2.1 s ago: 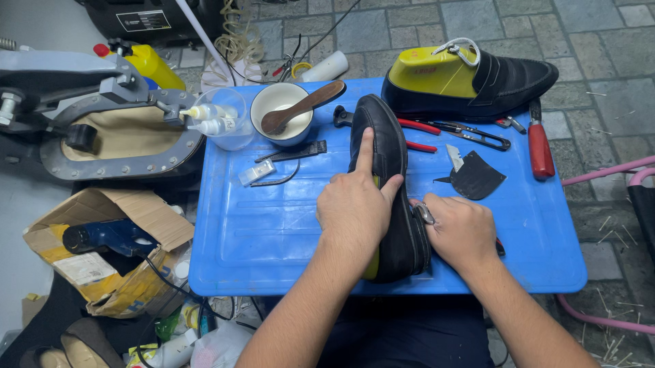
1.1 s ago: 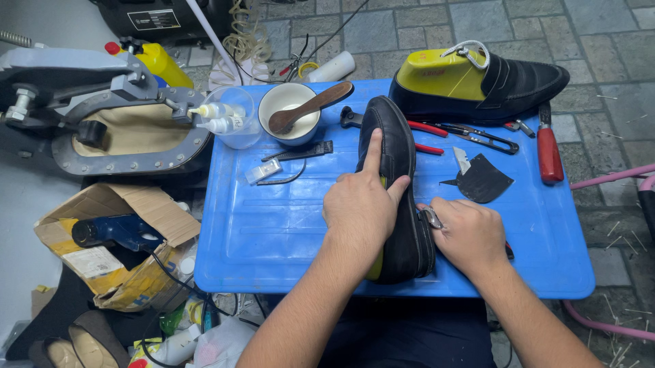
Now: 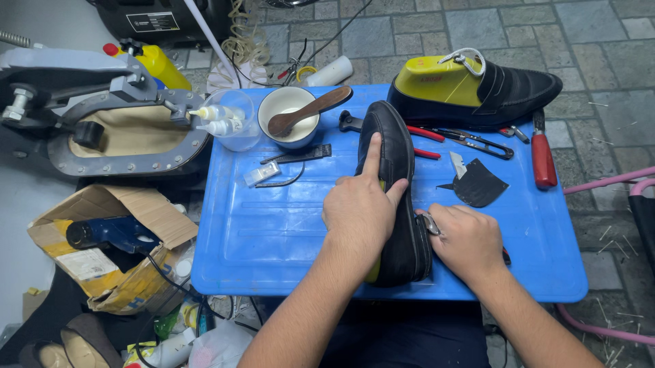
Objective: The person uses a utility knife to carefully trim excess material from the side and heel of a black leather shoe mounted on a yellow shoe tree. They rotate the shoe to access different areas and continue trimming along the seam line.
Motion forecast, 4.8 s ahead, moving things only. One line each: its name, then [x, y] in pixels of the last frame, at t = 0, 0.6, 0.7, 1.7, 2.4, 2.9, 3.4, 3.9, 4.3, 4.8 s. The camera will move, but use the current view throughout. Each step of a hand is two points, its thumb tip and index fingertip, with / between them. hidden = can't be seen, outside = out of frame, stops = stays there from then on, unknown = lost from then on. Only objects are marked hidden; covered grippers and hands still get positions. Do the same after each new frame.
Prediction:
left hand: [407, 185]/[370, 134] [409, 188]/[364, 136] [409, 188]/[362, 135] [405, 187]/[360, 135] [404, 187]/[360, 135] [404, 185]/[360, 135] [405, 184]/[361, 134] [404, 185]/[360, 135] [406, 186]/[361, 135] [397, 244]/[360, 174]
right hand: [421, 217]/[438, 226] [426, 296]/[427, 197] [414, 301]/[425, 196] [406, 293]/[416, 210] [409, 293]/[433, 223] [409, 292]/[433, 226] [410, 292]/[437, 228] [409, 292]/[437, 231] [404, 296]/[425, 215] [420, 298]/[429, 210]

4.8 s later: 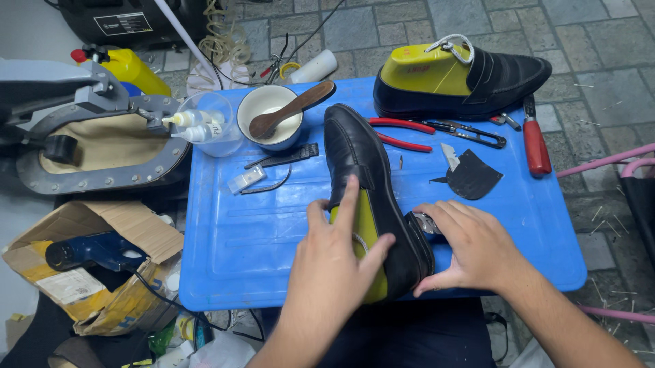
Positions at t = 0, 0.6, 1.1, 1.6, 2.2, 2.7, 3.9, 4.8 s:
black leather loafer on yellow shoe tree: [372, 202] [370, 205] [369, 206] [370, 206] [371, 207] [371, 207] [371, 204] [394, 230]
metal utility knife: [428, 225] [425, 226] [425, 227] [429, 230] [429, 232] [429, 232] [433, 236] [450, 240]
left hand: [390, 245]/[347, 174] [389, 309]/[395, 244] [392, 304]/[396, 245] [393, 305]/[396, 244] [395, 305]/[398, 245] [394, 307]/[399, 245] [395, 303]/[388, 237] [390, 255]/[387, 249]
right hand: [417, 298]/[420, 207] [414, 296]/[420, 213] [414, 298]/[433, 227] [415, 299]/[437, 230] [415, 299]/[438, 232] [416, 297]/[439, 232] [413, 299]/[430, 225] [443, 319]/[437, 228]

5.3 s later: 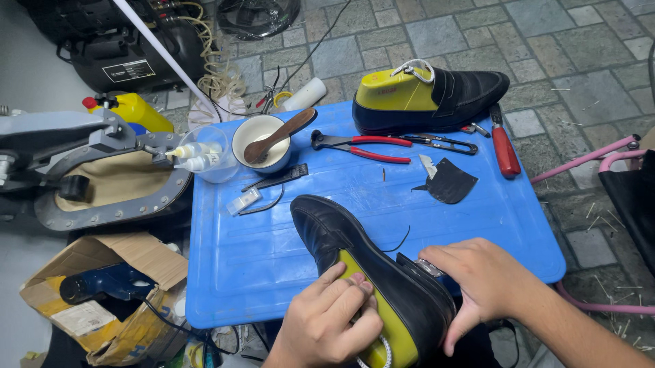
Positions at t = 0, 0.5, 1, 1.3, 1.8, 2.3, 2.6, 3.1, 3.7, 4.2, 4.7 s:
metal utility knife: [431, 269] [432, 270] [433, 272] [436, 272] [439, 273] [442, 275] [445, 275] [446, 277] [449, 277] [451, 280] [453, 281]
left hand: [372, 295]/[360, 310] [367, 300]/[390, 280] [370, 303]/[391, 281] [368, 299]/[392, 280] [368, 300]/[392, 280] [366, 295]/[393, 278] [368, 298]/[393, 278] [369, 296]/[395, 277] [363, 289]/[392, 275] stops
right hand: [452, 355]/[424, 258] [451, 358]/[426, 262] [452, 360]/[425, 261] [454, 361]/[430, 261] [454, 358]/[432, 261] [453, 357]/[434, 261] [454, 355]/[438, 264] [454, 356]/[444, 270] [453, 354]/[445, 270] [453, 354]/[447, 271] [453, 354]/[451, 272]

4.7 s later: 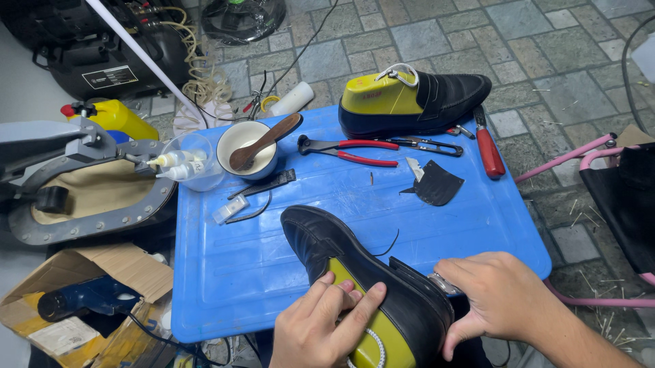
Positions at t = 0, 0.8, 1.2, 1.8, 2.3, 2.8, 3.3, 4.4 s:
black leather loafer on yellow shoe tree: [362, 286] [372, 286] [371, 285] [370, 284] [369, 285] [370, 286] [370, 287] [397, 343]
metal utility knife: [444, 284] [445, 271] [443, 276] [440, 278] [440, 280] [444, 281] [447, 284] [447, 304]
left hand: [357, 300]/[380, 284] [370, 305]/[384, 279] [370, 303]/[385, 280] [361, 303]/[381, 278] [359, 299]/[381, 278] [361, 302]/[381, 280] [360, 301]/[380, 278] [368, 356]/[385, 349]
right hand: [446, 358]/[442, 275] [443, 341]/[418, 253] [439, 344]/[426, 266] [438, 348]/[431, 273] [437, 347]/[436, 275] [437, 346]/[440, 276] [436, 345]/[442, 276] outside/[443, 303]

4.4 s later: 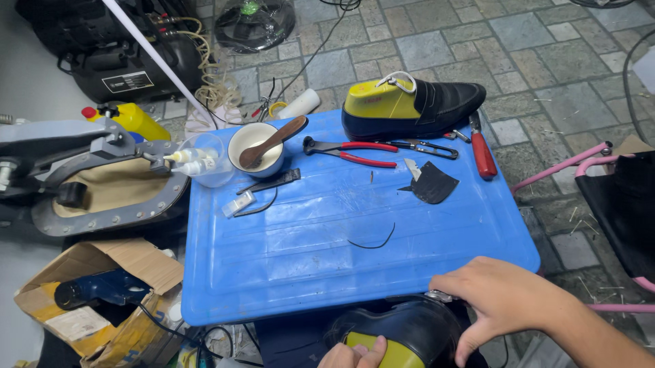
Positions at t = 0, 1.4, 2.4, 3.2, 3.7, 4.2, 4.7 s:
metal utility knife: [442, 295] [423, 295] [430, 304] stops
left hand: [366, 347]/[383, 340] outside/[375, 304] [383, 332]/[382, 310] [381, 329]/[379, 309] [383, 330]/[376, 301] outside/[372, 304] outside/[371, 303]
right hand: outside/[439, 295] [431, 356]/[414, 293] outside/[434, 301] outside/[445, 304] outside/[446, 305] [433, 360]/[448, 305] [431, 356]/[444, 304]

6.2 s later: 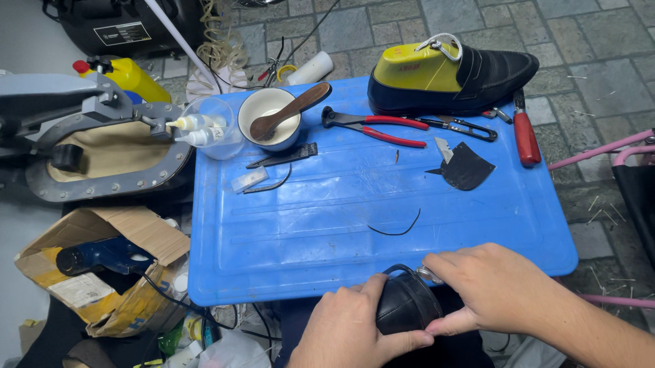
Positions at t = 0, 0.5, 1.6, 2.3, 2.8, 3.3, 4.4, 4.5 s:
black leather loafer on yellow shoe tree: [404, 312] [403, 306] [408, 307] [411, 308] [407, 305] [353, 293] [368, 309] [368, 309]
metal utility knife: [430, 274] [431, 271] [436, 277] [440, 280] [437, 276] [392, 234] [404, 256] [404, 257]
left hand: [429, 346]/[384, 283] [427, 338]/[381, 288] [432, 340]/[384, 287] [434, 341]/[386, 287] [433, 336]/[384, 286] [370, 283]/[349, 266] [391, 299]/[356, 278] [390, 299]/[357, 278]
right hand: [430, 338]/[434, 273] [436, 330]/[430, 263] [431, 330]/[440, 275] [432, 331]/[443, 275] [434, 333]/[434, 266] [390, 307]/[396, 237] [396, 321]/[404, 250] [395, 321]/[406, 252]

